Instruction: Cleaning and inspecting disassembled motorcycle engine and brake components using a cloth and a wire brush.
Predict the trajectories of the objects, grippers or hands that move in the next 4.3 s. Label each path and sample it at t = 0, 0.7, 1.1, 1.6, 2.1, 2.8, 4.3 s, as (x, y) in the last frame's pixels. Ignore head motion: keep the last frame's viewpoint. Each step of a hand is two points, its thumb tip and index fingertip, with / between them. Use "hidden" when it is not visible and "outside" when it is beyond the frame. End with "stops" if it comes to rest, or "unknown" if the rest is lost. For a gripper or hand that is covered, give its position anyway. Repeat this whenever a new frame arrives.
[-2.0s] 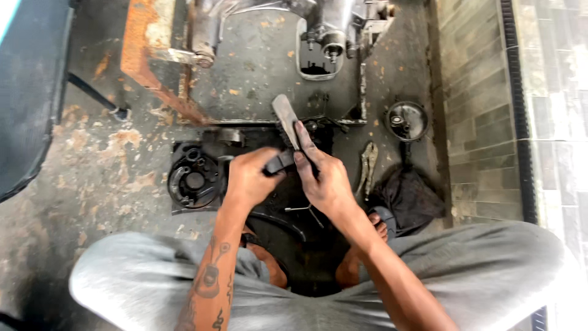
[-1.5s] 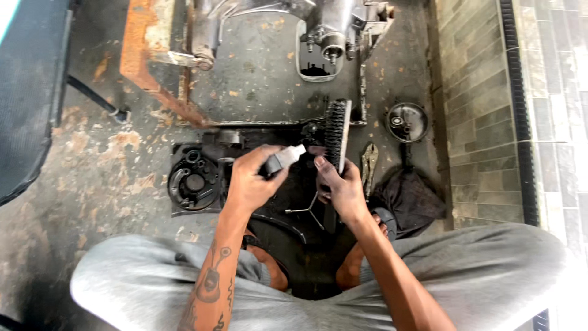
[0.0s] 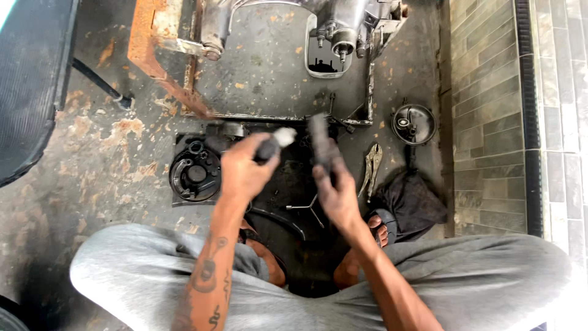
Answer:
wire brush: (322, 154) (331, 137) (321, 152) (357, 140) (361, 145) (339, 139) (351, 142)
curved metal brake shoe: (273, 144) (298, 163) (279, 137) (308, 161) (311, 157) (298, 158) (309, 163)
left hand: (277, 151)/(274, 137) (301, 173)/(299, 155) (281, 145)/(276, 131) (307, 167)/(311, 151) (308, 164)/(314, 148) (305, 166)/(302, 149) (315, 175)/(314, 154)
right hand: (320, 168)/(312, 170) (334, 144)/(336, 125) (319, 164)/(318, 153) (333, 153)/(327, 150) (330, 155)/(328, 147) (329, 149)/(333, 136) (330, 148)/(328, 161)

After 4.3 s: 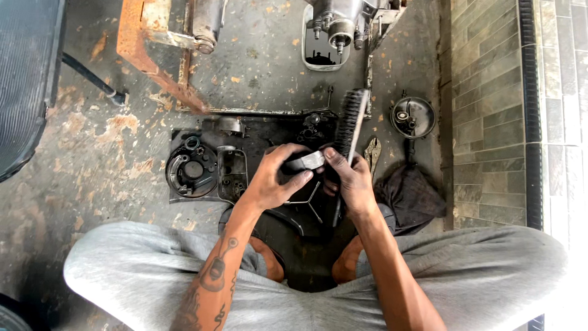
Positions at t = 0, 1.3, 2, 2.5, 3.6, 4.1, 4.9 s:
wire brush: (347, 140) (309, 150) (337, 141) (329, 134) (326, 154) (342, 159) (316, 141)
curved metal brake shoe: (305, 162) (273, 141) (289, 146) (297, 160) (269, 156) (302, 156) (294, 160)
left hand: (311, 175)/(310, 153) (279, 154)/(273, 141) (288, 153)/(289, 150) (300, 167)/(301, 152) (263, 134)/(268, 131) (290, 145)/(291, 138) (297, 172)/(299, 149)
right hand: (326, 147)/(325, 159) (310, 170)/(306, 148) (319, 153)/(318, 149) (337, 148)/(336, 122) (308, 162)/(309, 169) (331, 147)/(326, 160) (323, 160)/(324, 131)

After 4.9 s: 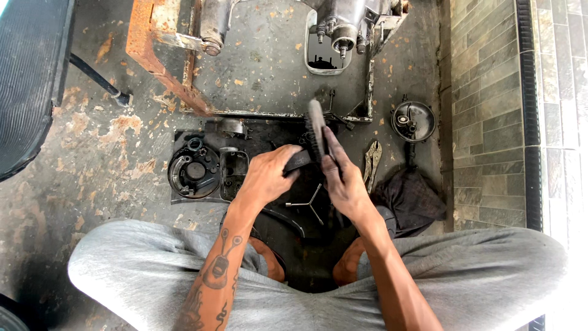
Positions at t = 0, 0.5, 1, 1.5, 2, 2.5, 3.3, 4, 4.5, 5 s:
wire brush: (320, 142) (308, 154) (319, 140) (331, 144) (319, 147) (343, 150) (329, 155) (354, 143) (344, 141) (339, 146)
curved metal brake shoe: (297, 161) (282, 148) (296, 161) (296, 160) (266, 134) (283, 148) (299, 161) stops
left hand: (300, 172)/(302, 150) (288, 162)/(291, 147) (299, 172)/(301, 157) (300, 167)/(300, 151) (266, 143)/(262, 127) (284, 152)/(281, 142) (307, 165)/(306, 156) (302, 159)/(304, 153) stops
right hand: (326, 160)/(328, 132) (315, 169)/(310, 145) (326, 151)/(323, 128) (327, 152)/(327, 152) (321, 168)/(317, 140) (319, 164)/(315, 159) (326, 161)/(334, 160) (325, 153)/(330, 165) (323, 151)/(323, 160) (317, 150)/(320, 159)

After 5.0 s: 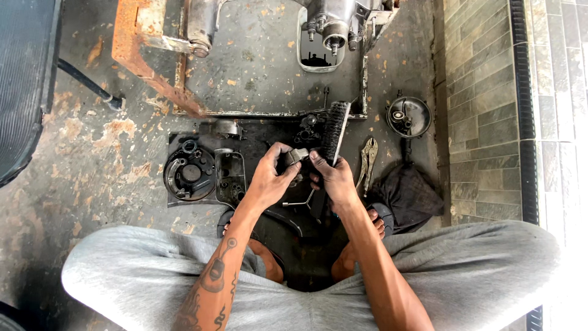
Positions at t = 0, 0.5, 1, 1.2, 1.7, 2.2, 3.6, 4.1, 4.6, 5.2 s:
wire brush: (332, 145) (308, 137) (288, 162) (328, 145) (312, 138) (325, 143) (313, 146) (331, 139) (308, 159) (376, 138)
curved metal brake shoe: (291, 158) (286, 155) (262, 145) (277, 147) (289, 155) (278, 150) (281, 178) (271, 191) (276, 197) (276, 185)
left hand: (297, 163)/(294, 154) (288, 164)/(289, 146) (270, 153)/(268, 133) (274, 153)/(277, 138) (284, 159)/(289, 146) (283, 145)/(283, 141) (287, 153)/(287, 153) (283, 158)/(292, 158) (289, 155)/(291, 157) (287, 151)/(293, 152)
right hand: (310, 151)/(314, 159) (314, 154)/(315, 129) (296, 177)/(293, 155) (317, 165)/(309, 164) (319, 156)/(313, 132) (329, 154)/(323, 136) (314, 154)/(310, 141) (302, 157)/(311, 145) (306, 167)/(314, 158) (353, 140)/(352, 150)

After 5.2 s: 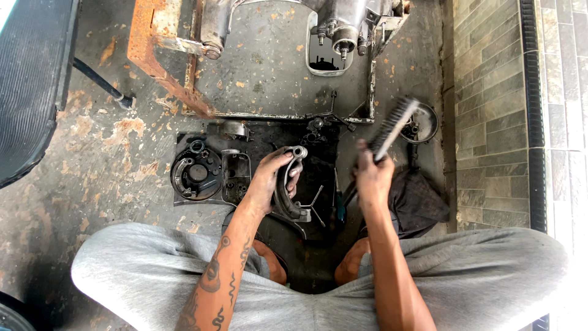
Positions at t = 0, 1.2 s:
wire brush: (383, 143) (307, 146)
curved metal brake shoe: (283, 188) (289, 161)
left hand: (294, 153)/(301, 154) (294, 169)/(289, 154)
right hand: (360, 144)/(359, 154) (311, 171)/(309, 141)

